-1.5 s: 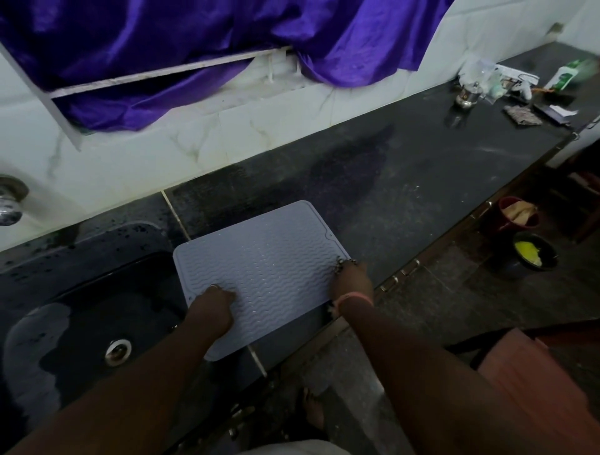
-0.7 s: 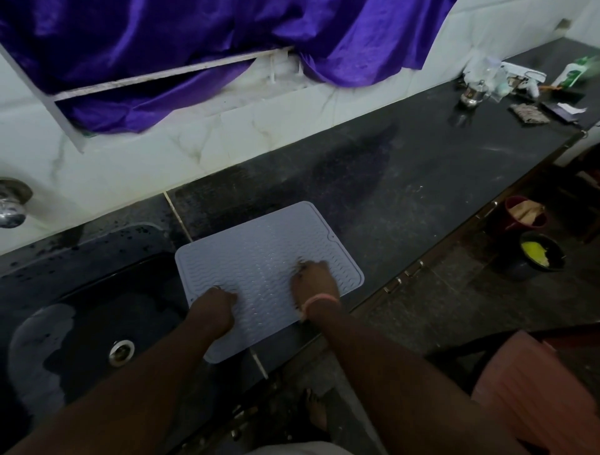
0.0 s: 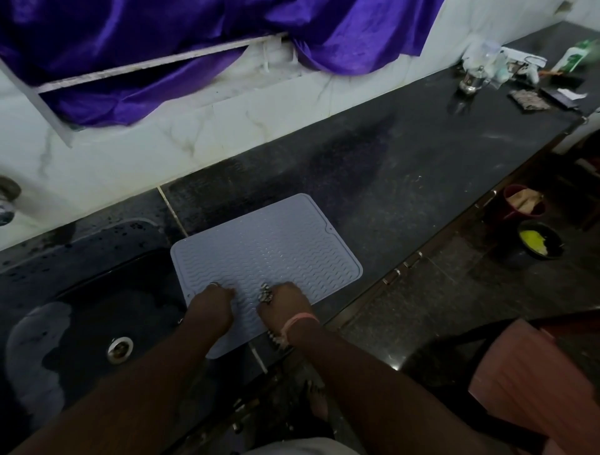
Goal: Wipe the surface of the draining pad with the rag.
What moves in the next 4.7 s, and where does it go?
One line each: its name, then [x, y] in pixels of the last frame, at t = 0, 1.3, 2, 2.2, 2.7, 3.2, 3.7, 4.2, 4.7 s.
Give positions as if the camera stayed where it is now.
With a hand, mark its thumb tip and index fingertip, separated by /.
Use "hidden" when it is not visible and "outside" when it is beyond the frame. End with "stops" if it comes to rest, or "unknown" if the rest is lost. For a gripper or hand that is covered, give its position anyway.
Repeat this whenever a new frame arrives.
black-and-white checkered rag: [265, 295] [320, 273] [315, 270] [285, 279] [234, 291] [268, 269] [246, 263] [276, 258] [282, 255]
left hand: [228, 305]/[232, 295] [222, 309]/[228, 283] [189, 332]/[189, 316] [193, 340]/[195, 332] [196, 338]/[196, 331] [193, 315]/[191, 301] [193, 316]/[192, 301] [231, 308]/[216, 282] [229, 307]/[214, 281]
right hand: [264, 303]/[272, 304] [322, 281]/[325, 280] [315, 279]/[322, 276] [280, 291]/[290, 287] [228, 299]/[236, 298] [269, 276]/[272, 275] [242, 270]/[248, 264] [280, 262]/[282, 262] [279, 261]/[287, 261]

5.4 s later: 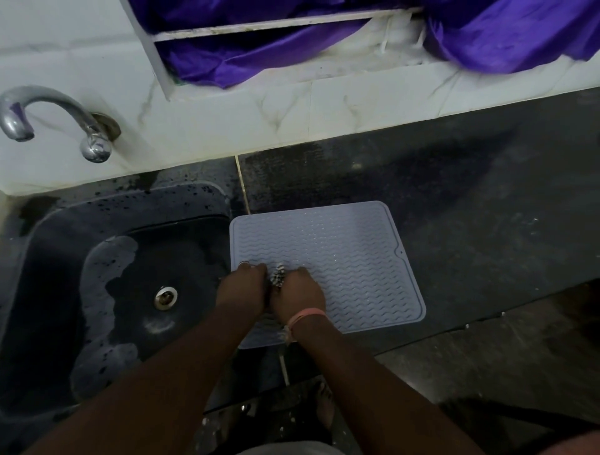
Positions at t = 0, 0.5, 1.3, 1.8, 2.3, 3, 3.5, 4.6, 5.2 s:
black-and-white checkered rag: [277, 277] [344, 261] [296, 268] [267, 277] [244, 281] [294, 289] [380, 255] [276, 267] [235, 287]
left hand: [268, 287]/[264, 278] [272, 304]/[264, 274] [271, 304]/[262, 272] [252, 287]/[245, 275] [236, 285]/[238, 278] [248, 281]/[241, 268] [286, 290]/[283, 261] [249, 278]/[243, 259] [228, 281]/[227, 269]
right hand: [277, 284]/[280, 291] [343, 266]/[349, 268] [291, 274]/[301, 274] [262, 283]/[270, 278] [240, 285]/[246, 282] [288, 273]/[291, 287] [375, 258]/[381, 260] [268, 273]/[279, 273] [227, 275]/[225, 286]

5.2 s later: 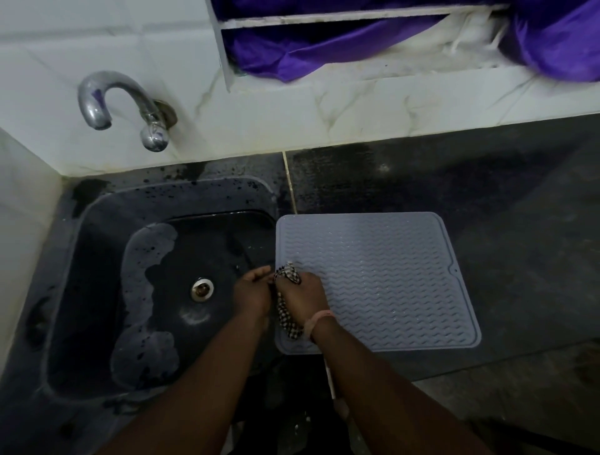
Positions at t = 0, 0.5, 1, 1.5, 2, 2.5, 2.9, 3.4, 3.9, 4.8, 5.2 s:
black-and-white checkered rag: [286, 293] [412, 282] [445, 267] [412, 262] [375, 269] [358, 272] [340, 272] [280, 275] [416, 242] [399, 239] [319, 252]
left hand: [274, 283]/[274, 271] [336, 278]/[338, 261] [360, 308]/[364, 275] [361, 307]/[365, 276] [338, 295]/[344, 273] [324, 290]/[323, 273] [307, 284]/[308, 270] [267, 287]/[272, 271] [306, 268]/[307, 249] [317, 280]/[310, 248] [312, 274]/[305, 248]
right hand: [279, 280]/[276, 290] [413, 267]/[409, 270] [443, 271]/[440, 275] [408, 269]/[410, 272] [372, 278]/[373, 273] [354, 281]/[356, 277] [336, 282]/[339, 275] [278, 279]/[276, 279] [409, 245]/[409, 251] [392, 245]/[392, 250] [315, 257]/[315, 266]

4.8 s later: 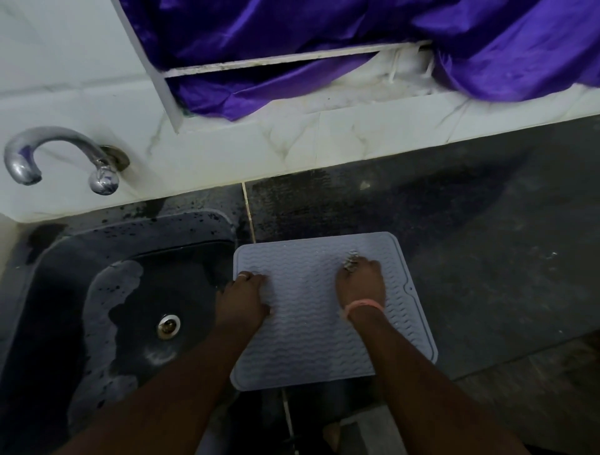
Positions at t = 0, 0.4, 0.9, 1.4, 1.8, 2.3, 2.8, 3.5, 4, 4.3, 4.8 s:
black-and-white checkered rag: [352, 262] [273, 281] [319, 257] [342, 239] [291, 245] [357, 231] [349, 229] [248, 243] [240, 250] [219, 267] [218, 314]
left hand: [273, 309]/[266, 277] [268, 304]/[261, 278] [273, 309]/[258, 261] [273, 304]/[258, 260] [263, 291]/[255, 260] [270, 275]/[253, 243] [272, 283]/[261, 246] [250, 275]/[230, 256] [246, 287]/[243, 288] [224, 313]/[236, 303] [221, 341]/[230, 316]
right hand: [345, 268]/[347, 273] [268, 287]/[270, 295] [318, 261]/[323, 264] [338, 246]/[338, 251] [287, 251]/[293, 248] [351, 234]/[353, 242] [349, 232]/[352, 237] [244, 247]/[251, 253] [233, 249]/[236, 250] [223, 274]/[225, 271] [210, 302]/[221, 311]

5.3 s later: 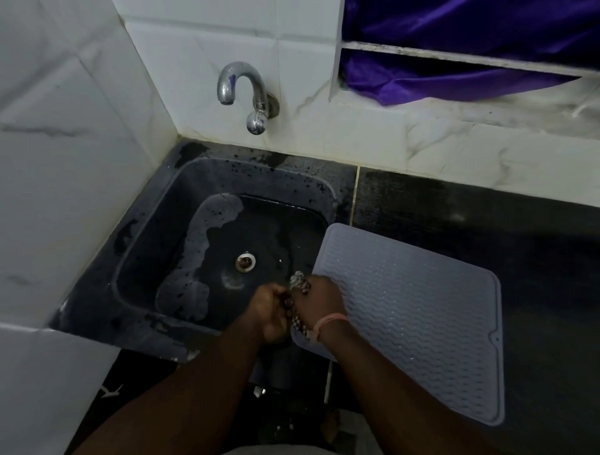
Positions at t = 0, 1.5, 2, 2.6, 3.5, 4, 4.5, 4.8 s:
black-and-white checkered rag: [296, 295] [311, 347] [359, 382] [476, 414] [520, 386] [501, 350] [494, 329] [527, 318]
left hand: [287, 294]/[302, 296] [292, 326]/[302, 323] [327, 385]/[340, 361] [365, 371]/[373, 358] [435, 367]/[439, 350] [428, 374]/[436, 338] [447, 347]/[455, 309] [449, 335]/[447, 316]
right hand: [296, 282]/[299, 297] [308, 359]/[313, 345] [357, 401]/[364, 376] [473, 423]/[471, 417] [522, 396]/[518, 385] [507, 359]/[499, 346] [499, 336]/[490, 326] [534, 334]/[529, 326]

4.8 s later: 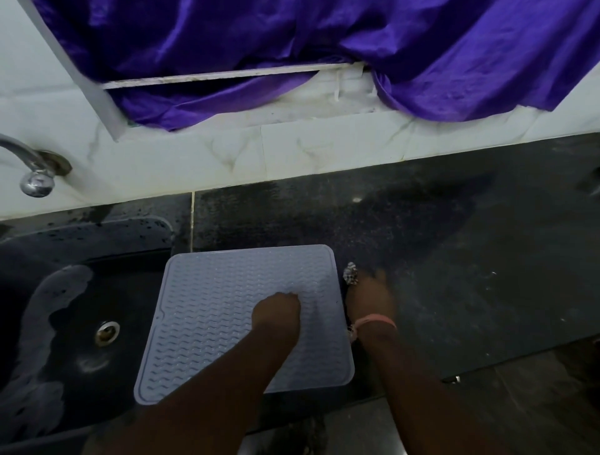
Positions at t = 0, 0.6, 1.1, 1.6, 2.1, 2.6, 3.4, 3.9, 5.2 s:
black-and-white checkered rag: [351, 274] [321, 260] [319, 249] [311, 246] [263, 252] [262, 244] [176, 248] [185, 252] [172, 247]
left hand: [291, 319]/[290, 302] [293, 311]/[298, 280] [289, 307]/[296, 277] [291, 306]/[296, 279] [222, 297]/[217, 271] [196, 292]/[189, 267] [181, 285]/[184, 276] [179, 297]/[172, 272] [166, 303]/[168, 284]
right hand: [357, 285]/[356, 279] [330, 264]/[326, 256] [325, 254]/[322, 250] [321, 250]/[318, 245] [276, 259]/[265, 248] [263, 257]/[271, 250] [177, 251]/[193, 247] [188, 263]/[189, 248] [171, 262]/[185, 240]

